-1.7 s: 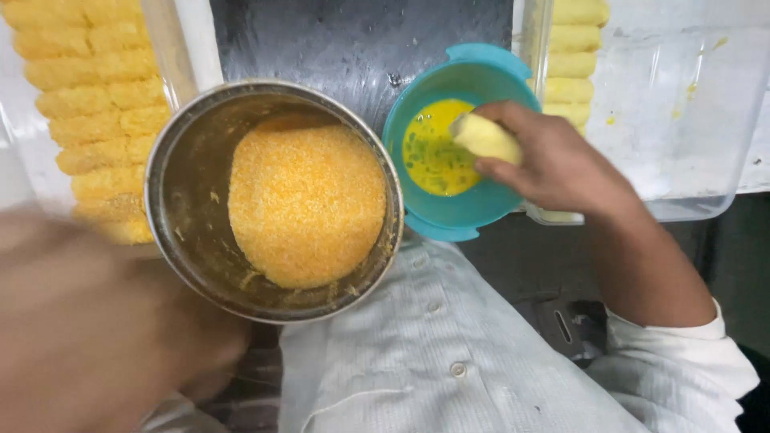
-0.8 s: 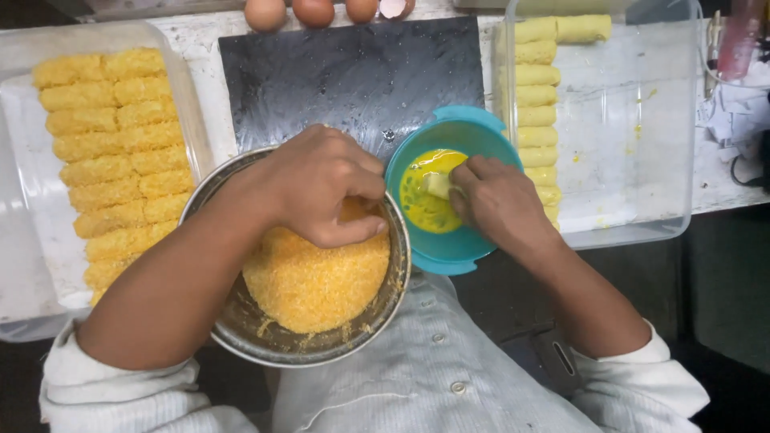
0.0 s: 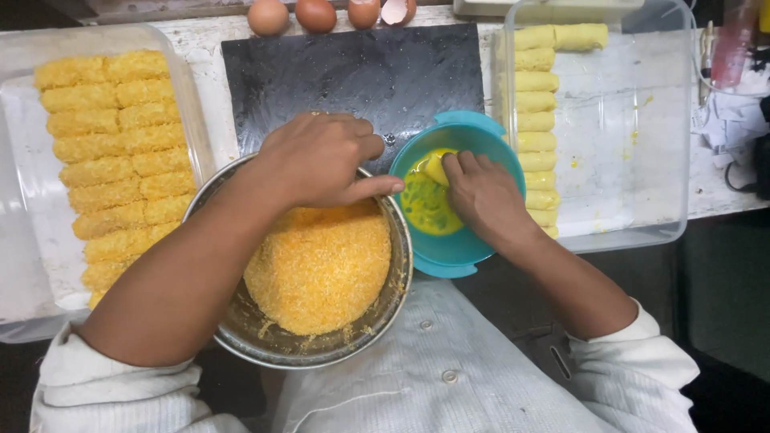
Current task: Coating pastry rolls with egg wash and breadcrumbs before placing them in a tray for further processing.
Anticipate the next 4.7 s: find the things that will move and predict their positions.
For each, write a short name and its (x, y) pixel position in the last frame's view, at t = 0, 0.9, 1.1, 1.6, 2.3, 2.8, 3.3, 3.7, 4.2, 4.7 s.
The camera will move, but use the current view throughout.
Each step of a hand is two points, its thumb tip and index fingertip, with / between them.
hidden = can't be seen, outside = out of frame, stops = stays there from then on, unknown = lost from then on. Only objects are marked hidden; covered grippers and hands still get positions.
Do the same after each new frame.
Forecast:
yellow pastry roll: (440, 168) (459, 186) (468, 175) (439, 197) (490, 186) (462, 196) (344, 271) (344, 271) hidden hidden
left hand: (403, 183)/(369, 165) (387, 168)/(343, 167) (379, 167)/(337, 176) (384, 160)/(336, 169) (376, 165)/(328, 172) (366, 170)/(344, 151) (288, 218)/(285, 244) (351, 215)/(350, 232) (361, 275)/(382, 273) (385, 291)/(362, 244)
right hand: (456, 191)/(452, 175) (472, 194)/(452, 170) (476, 203)/(453, 169) (425, 220)/(417, 200) (498, 216)/(491, 171) (451, 232)/(439, 194) (424, 273)/(419, 264) (471, 215)/(464, 202) (470, 226)/(466, 209) (511, 201)/(511, 189)

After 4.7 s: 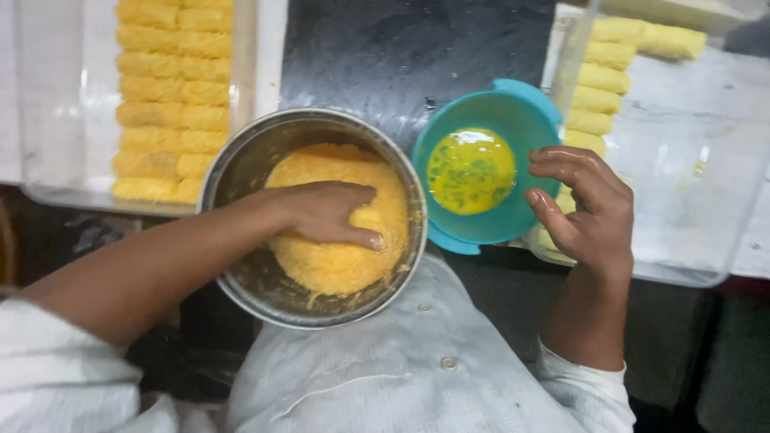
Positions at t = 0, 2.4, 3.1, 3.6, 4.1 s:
yellow pastry roll: hidden (92, 176) (115, 170) (107, 161) (95, 156)
yellow pastry roll: (671, 42) hidden hidden (655, 112) (564, 149)
left hand: (379, 248)/(372, 200) (91, 186)/(78, 175) (91, 174)/(96, 175) (86, 179)/(97, 198) (62, 97)/(44, 60)

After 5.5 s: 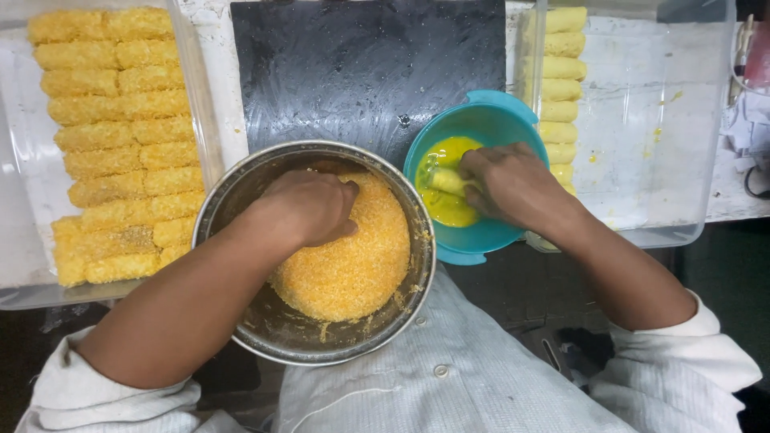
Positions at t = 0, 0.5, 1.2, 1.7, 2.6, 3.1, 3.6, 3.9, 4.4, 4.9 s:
yellow pastry roll: (449, 182) (452, 163) (497, 177) (467, 179) (519, 171) (341, 278) (321, 273) (337, 265) (365, 252) (344, 294)
left hand: (351, 228)/(343, 198) (351, 224)/(338, 203) (350, 218)/(329, 208) (348, 223)/(329, 210) (339, 209)/(334, 201) (363, 200)/(355, 189) (378, 264)/(397, 245) (332, 310)/(377, 235) (386, 275)/(366, 226) (386, 253)/(379, 248)
right hand: (474, 192)/(471, 176) (475, 177)/(467, 165) (511, 185)/(508, 164) (468, 211)/(461, 168) (540, 165)/(530, 148) (362, 325)/(360, 315) (499, 248)/(501, 245) (517, 241)/(514, 238) (515, 249)/(511, 242) (520, 249)/(514, 240)

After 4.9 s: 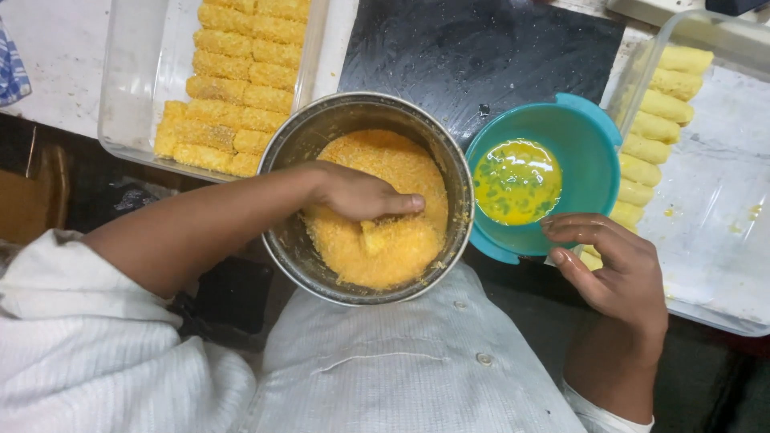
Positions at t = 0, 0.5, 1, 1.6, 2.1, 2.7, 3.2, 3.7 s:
yellow pastry roll: (373, 232) (402, 183) (393, 206) (370, 187) (123, 75) (151, 111) hidden hidden
left hand: (425, 202)/(417, 211) (388, 210)/(382, 193) (383, 224)/(376, 214) (366, 213)/(375, 161) (139, 109)/(103, 55) (121, 121)/(117, 113) (143, 112)/(153, 127) (151, 112)/(153, 112)
right hand: (554, 250)/(551, 241) (541, 244)/(538, 236) (529, 237)/(526, 225) (530, 241)/(525, 224) (540, 235)/(536, 212) (538, 228)/(534, 207) (536, 236)/(532, 216) (582, 214)/(582, 200)

